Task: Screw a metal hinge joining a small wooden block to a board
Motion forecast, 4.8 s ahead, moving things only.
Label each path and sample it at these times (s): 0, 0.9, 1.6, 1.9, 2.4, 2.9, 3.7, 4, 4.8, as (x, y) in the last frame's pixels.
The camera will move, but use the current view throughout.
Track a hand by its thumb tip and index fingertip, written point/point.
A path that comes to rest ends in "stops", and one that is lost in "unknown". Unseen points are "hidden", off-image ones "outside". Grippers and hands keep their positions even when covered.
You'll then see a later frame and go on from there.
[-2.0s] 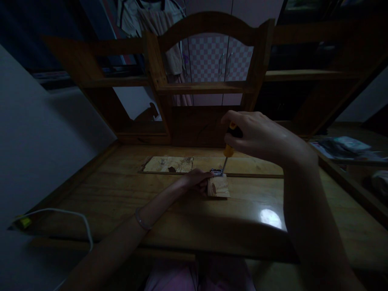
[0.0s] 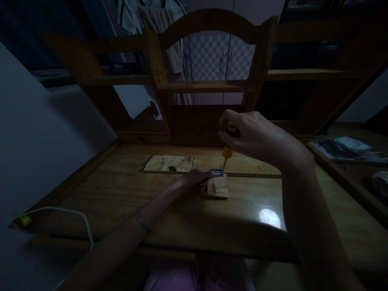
right hand: (224, 135)/(222, 131) (228, 134)/(228, 130) (224, 138)/(226, 130) (227, 131)/(229, 125) (226, 138)/(224, 131) (228, 137)/(227, 132) (230, 132)/(232, 126) (227, 139)/(220, 127) (227, 141)/(219, 126)

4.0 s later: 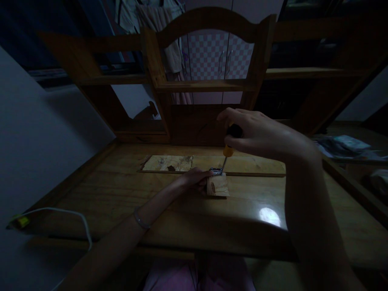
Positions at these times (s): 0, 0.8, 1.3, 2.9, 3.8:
yellow and black screwdriver: (229, 148) (227, 148) (235, 144) (289, 87) (297, 91)
right hand: (226, 138)/(219, 126) (226, 140)/(217, 126) (238, 137)/(227, 122) (306, 51)/(343, 16) (306, 60)/(345, 20)

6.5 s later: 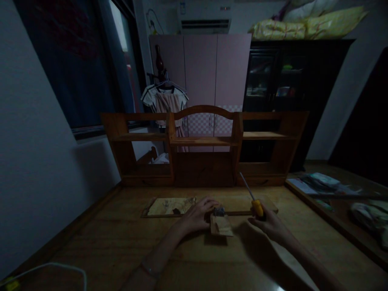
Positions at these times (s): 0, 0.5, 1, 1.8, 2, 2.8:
yellow and black screwdriver: (256, 205) (237, 204) (240, 202) (251, 197) (253, 197) hidden
small wooden block with metal hinge: (221, 226) (218, 207) (216, 202) (217, 222) stops
long wooden board: (212, 206) (212, 206) (212, 206) (212, 206) (212, 206) (277, 208)
left hand: (215, 226)/(222, 207) (215, 209)/(213, 211) (215, 203)/(211, 203) (199, 223)/(201, 193) (198, 220)/(198, 193) (261, 219)/(254, 197)
right hand: (249, 219)/(251, 212) (231, 220)/(229, 209) (231, 207)/(234, 207) unknown

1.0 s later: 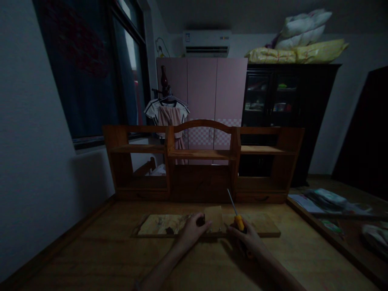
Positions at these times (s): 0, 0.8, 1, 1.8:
yellow and black screwdriver: (239, 221) (251, 217) (253, 216) hidden
small wooden block with metal hinge: (213, 220) (214, 244) stops
long wooden board: (209, 226) (209, 226) (209, 226) (279, 230)
left hand: (212, 222)/(208, 221) (194, 245)/(198, 210) (193, 241)/(195, 209) (262, 243)/(255, 215)

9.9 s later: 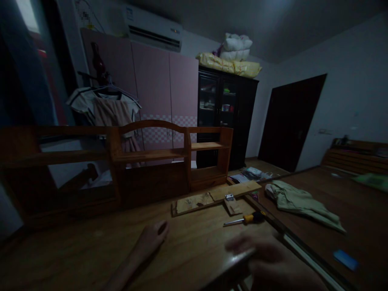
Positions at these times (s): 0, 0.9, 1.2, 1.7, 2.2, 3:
yellow and black screwdriver: (247, 219) (247, 225) (253, 227) (207, 203) (181, 181) (164, 195)
long wooden board: (218, 196) (217, 196) (195, 204) (160, 223) stops
left hand: (170, 222)/(171, 226) (218, 204)/(215, 191) (195, 214)/(193, 197) (157, 239)/(159, 213) (166, 221)/(167, 211) (169, 229)/(166, 226)

